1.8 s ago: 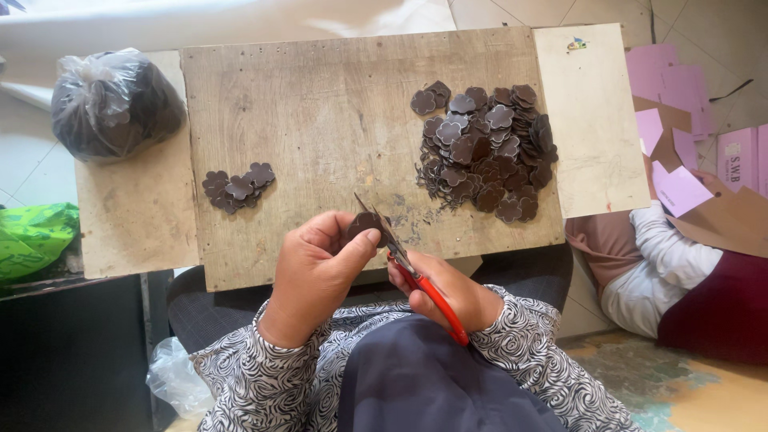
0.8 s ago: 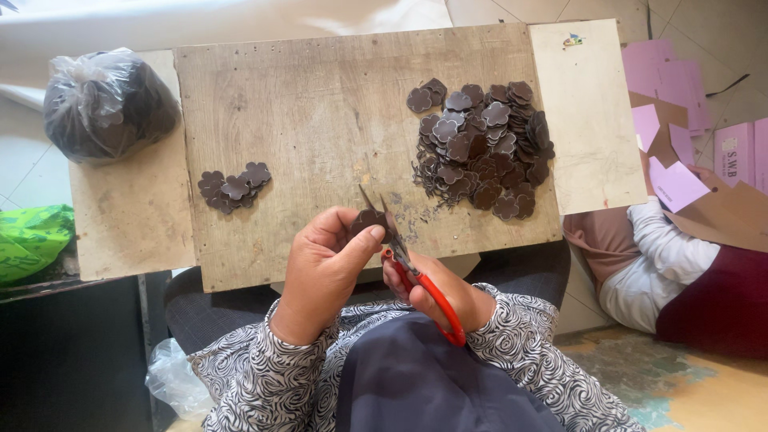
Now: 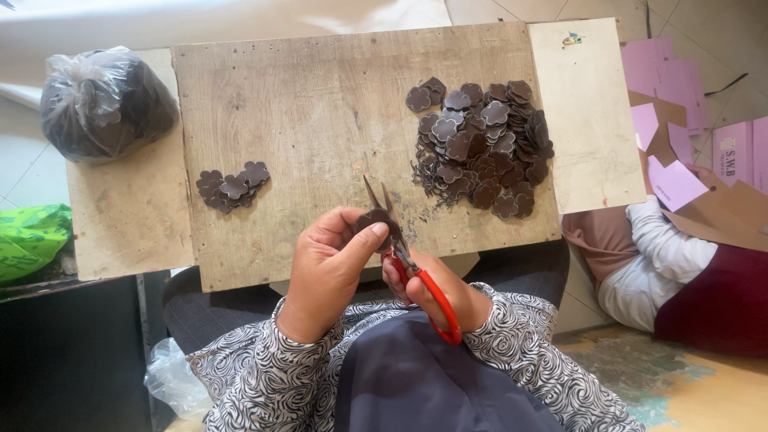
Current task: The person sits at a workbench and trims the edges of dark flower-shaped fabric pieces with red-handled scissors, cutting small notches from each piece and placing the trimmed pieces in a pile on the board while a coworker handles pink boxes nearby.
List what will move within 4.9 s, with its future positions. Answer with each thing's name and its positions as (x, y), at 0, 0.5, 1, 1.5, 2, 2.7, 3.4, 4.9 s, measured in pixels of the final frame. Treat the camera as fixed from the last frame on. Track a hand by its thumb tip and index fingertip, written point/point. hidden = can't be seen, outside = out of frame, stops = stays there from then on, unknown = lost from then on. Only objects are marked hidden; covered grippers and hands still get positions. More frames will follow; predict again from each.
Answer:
dark brown flower-shaped fabric piece: (374, 227) (377, 224) (379, 223) (375, 221) (377, 220) (372, 219) (365, 221) (350, 215)
left hand: (376, 229)/(381, 226) (377, 225)/(382, 223) (379, 224)/(382, 223) (371, 219)/(376, 216) (373, 218)/(374, 218) (367, 217)/(370, 215) (360, 215)/(365, 215) (347, 209)/(352, 213)
right hand: (416, 283)/(393, 282) (405, 277)/(388, 277) (408, 275)/(390, 278) (401, 274)/(390, 278) (403, 269)/(391, 277) (401, 270)/(389, 277) (401, 273)/(392, 281) (391, 274)/(391, 287)

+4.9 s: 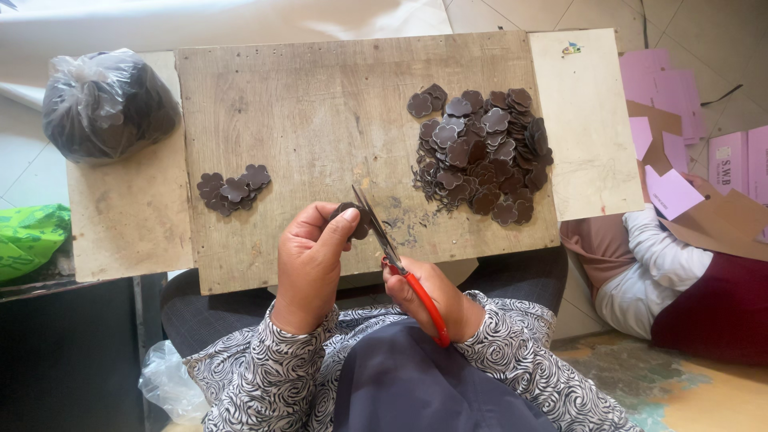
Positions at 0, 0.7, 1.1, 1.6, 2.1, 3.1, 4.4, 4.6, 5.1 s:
red-handled scissors: (398, 265) (397, 264) (385, 260) (384, 258) (387, 257) (386, 254) (388, 253) stops
dark brown flower-shaped fabric piece: (352, 221) (349, 215) (341, 207) (341, 207) (344, 206) (344, 205) (347, 204) (347, 203) (353, 202)
right hand: (393, 279)/(392, 293) (389, 280)/(390, 291) (380, 279)/(382, 288) (380, 278)/(382, 288) (381, 275)/(381, 286) (383, 272)/(382, 285) (383, 271)/(382, 282) stops

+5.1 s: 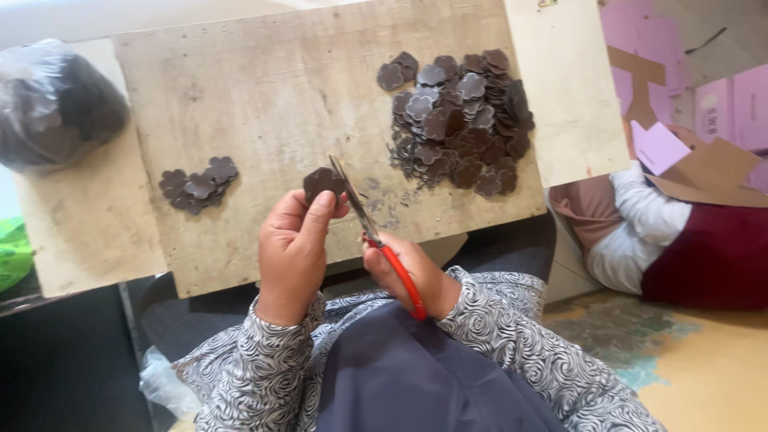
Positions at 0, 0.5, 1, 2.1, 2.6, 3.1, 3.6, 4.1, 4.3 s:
dark brown flower-shaped fabric piece: (324, 186) (323, 194) (332, 202) (319, 206) stops
right hand: (369, 254)/(366, 263) (368, 262)/(366, 267) (371, 269)/(361, 264) (352, 277)/(358, 270) stops

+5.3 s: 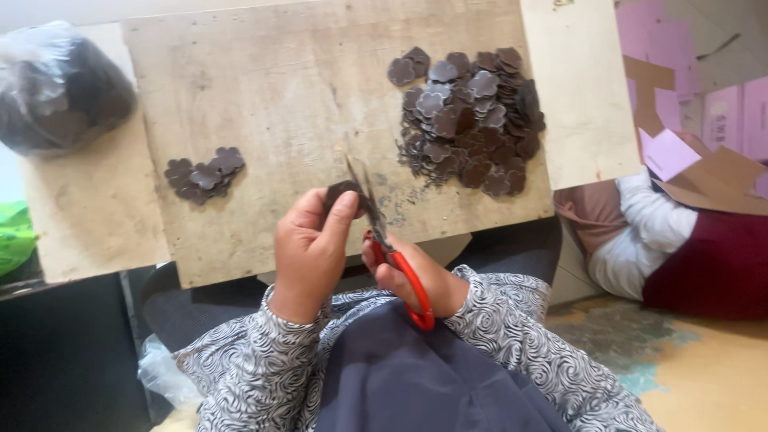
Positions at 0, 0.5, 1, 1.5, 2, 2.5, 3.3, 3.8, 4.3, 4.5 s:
right hand: (378, 273)/(364, 258) (386, 267)/(368, 253) (391, 260)/(374, 262) (393, 260)/(379, 264) (387, 262)/(379, 265) (388, 267)/(375, 263) (393, 263)/(381, 267) (390, 258)/(382, 267) (391, 266)/(377, 263) (393, 264)/(381, 265)

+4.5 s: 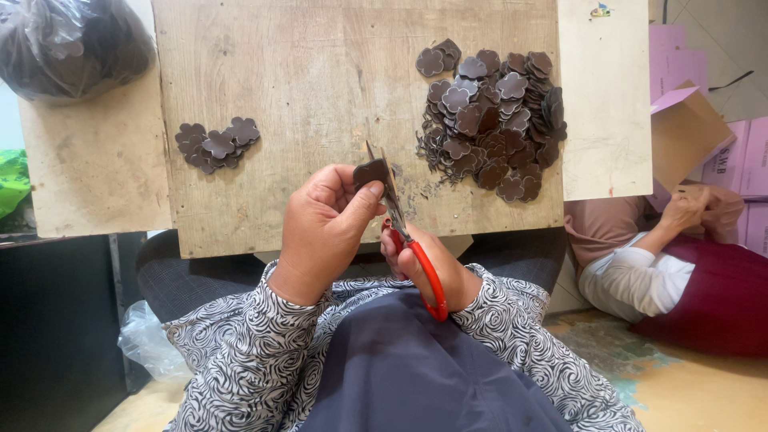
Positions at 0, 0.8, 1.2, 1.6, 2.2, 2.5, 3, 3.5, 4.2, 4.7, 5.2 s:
dark brown flower-shaped fabric piece: (371, 176) (373, 176) (375, 176) (376, 176) (379, 181) (378, 177) (381, 181) (378, 183) (381, 191) (388, 198) (385, 199)
left hand: (377, 187)/(377, 181) (372, 187)/(368, 174) (373, 191)/(361, 172) (373, 190)/(358, 172) (378, 192)/(366, 178) (376, 190)/(365, 176) (379, 192)/(371, 184) (375, 190)/(372, 185) (381, 200)/(379, 184) (389, 206)/(389, 202) (384, 197)/(384, 197)
right hand: (406, 255)/(389, 255) (404, 252)/(394, 258) (400, 256)/(388, 252) (404, 253)/(393, 256) (402, 258)/(387, 253) (406, 254)/(391, 256) (406, 258)/(382, 250) (407, 258)/(384, 251) (414, 264)/(378, 246) stops

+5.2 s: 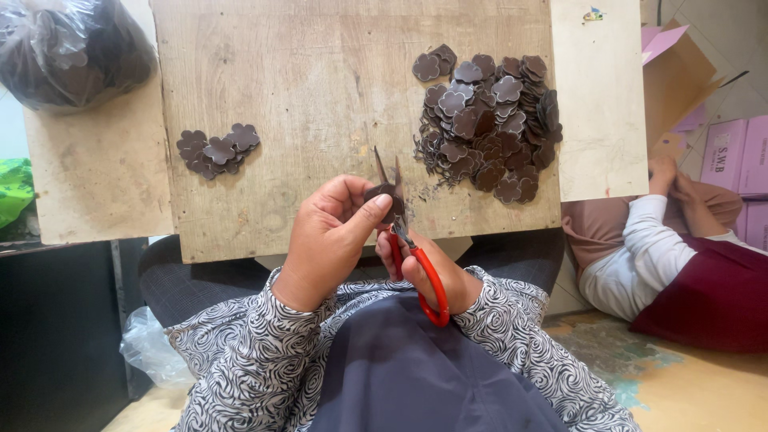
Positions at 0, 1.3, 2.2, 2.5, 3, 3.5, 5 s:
dark brown flower-shaped fabric piece: (384, 202) (396, 192) (378, 197) (373, 198) (362, 200) (349, 193) (366, 189)
left hand: (383, 200)/(383, 200) (390, 196)/(391, 194) (373, 194)/(376, 191) (367, 194)/(370, 192) (360, 193)/(363, 193) (357, 189)/(359, 181) (370, 189)/(367, 181)
right hand: (411, 263)/(375, 245) (408, 242)/(391, 247) (403, 248)/(394, 256) (400, 248)/(396, 259) (395, 249)/(394, 262) (396, 246)/(392, 252) (401, 253)/(387, 258)

